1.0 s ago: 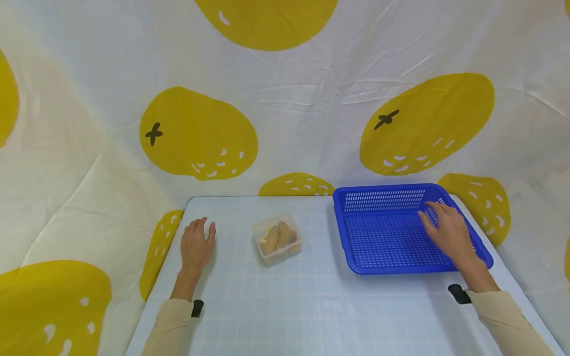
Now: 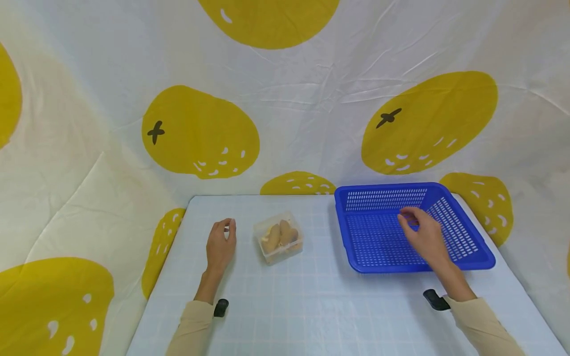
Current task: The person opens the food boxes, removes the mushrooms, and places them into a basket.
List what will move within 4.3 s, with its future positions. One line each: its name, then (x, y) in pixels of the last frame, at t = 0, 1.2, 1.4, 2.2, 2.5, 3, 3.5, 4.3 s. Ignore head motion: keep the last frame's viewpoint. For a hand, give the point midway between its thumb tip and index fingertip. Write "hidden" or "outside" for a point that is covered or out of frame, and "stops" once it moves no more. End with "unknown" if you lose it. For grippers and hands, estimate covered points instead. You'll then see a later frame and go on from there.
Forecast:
left hand: (230, 222) (252, 224) (254, 225) (256, 228) (257, 231) (265, 240) (268, 249) (269, 247)
right hand: (401, 216) (362, 225) (355, 227) (322, 235) (310, 244) (295, 257) (289, 259) (284, 254)

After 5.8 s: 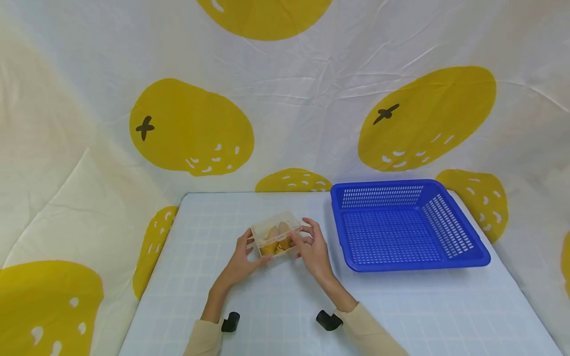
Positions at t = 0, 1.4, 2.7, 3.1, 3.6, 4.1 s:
left hand: (259, 243) (248, 234) stops
right hand: (294, 227) (281, 208) (282, 200) (282, 202) (279, 204) (283, 209)

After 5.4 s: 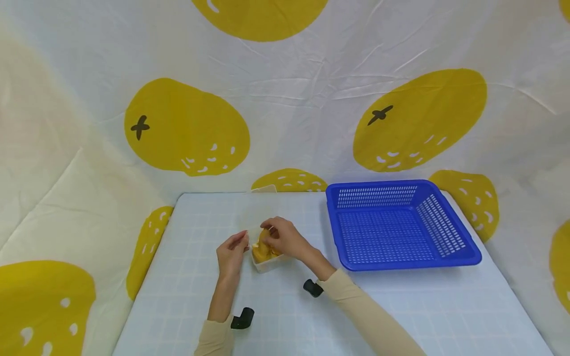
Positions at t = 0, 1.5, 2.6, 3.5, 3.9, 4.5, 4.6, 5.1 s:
slender brown mushroom: (263, 244) (298, 217) (344, 204) (348, 216) (346, 222) stops
right hand: (260, 236) (299, 204) (348, 193) (352, 206) (349, 213) (347, 209) (345, 207) (339, 203)

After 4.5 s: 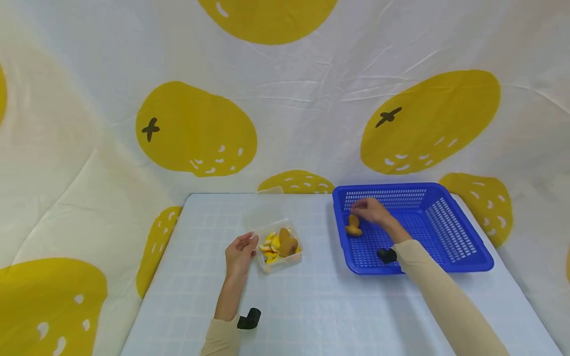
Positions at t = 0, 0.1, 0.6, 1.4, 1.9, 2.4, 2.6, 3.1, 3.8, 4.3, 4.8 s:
plump brown mushroom: (288, 243) (288, 243) (288, 243) (288, 243) (288, 243) (288, 243) (284, 247) (278, 238) (286, 233) (301, 225) (321, 219)
right hand: (354, 212) (352, 209) (345, 205) (313, 214) (289, 227) (279, 238) (279, 240) (272, 240) (279, 224) (298, 215) (319, 208)

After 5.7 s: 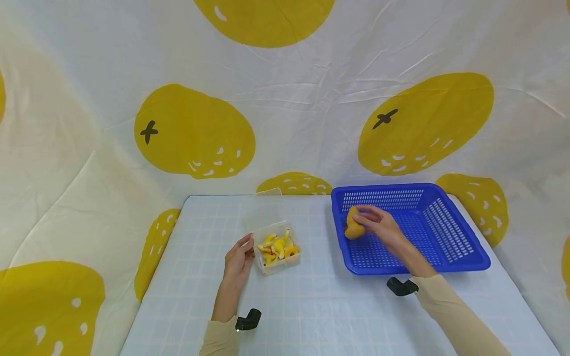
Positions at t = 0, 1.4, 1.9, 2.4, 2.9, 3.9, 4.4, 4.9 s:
plump brown mushroom: (354, 223) (359, 252) stops
right hand: (356, 212) (366, 243) (359, 230) (345, 221) (324, 219) (283, 236) (273, 245) (271, 249)

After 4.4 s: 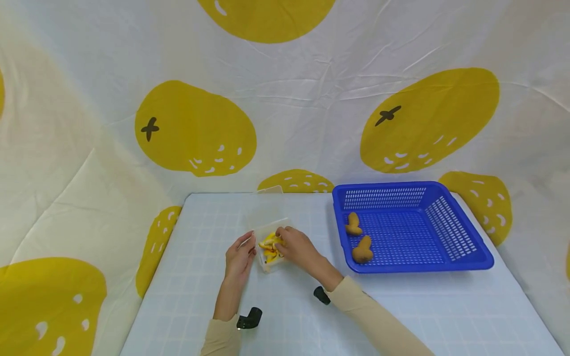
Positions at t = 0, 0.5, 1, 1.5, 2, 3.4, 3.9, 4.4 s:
small yellow and white banana-like food piece: hidden hidden hidden (286, 234) (292, 228) (363, 218) (371, 222) (372, 234)
right hand: (274, 243) (272, 247) (272, 243) (278, 236) (296, 224) (368, 215) (376, 220) (378, 233)

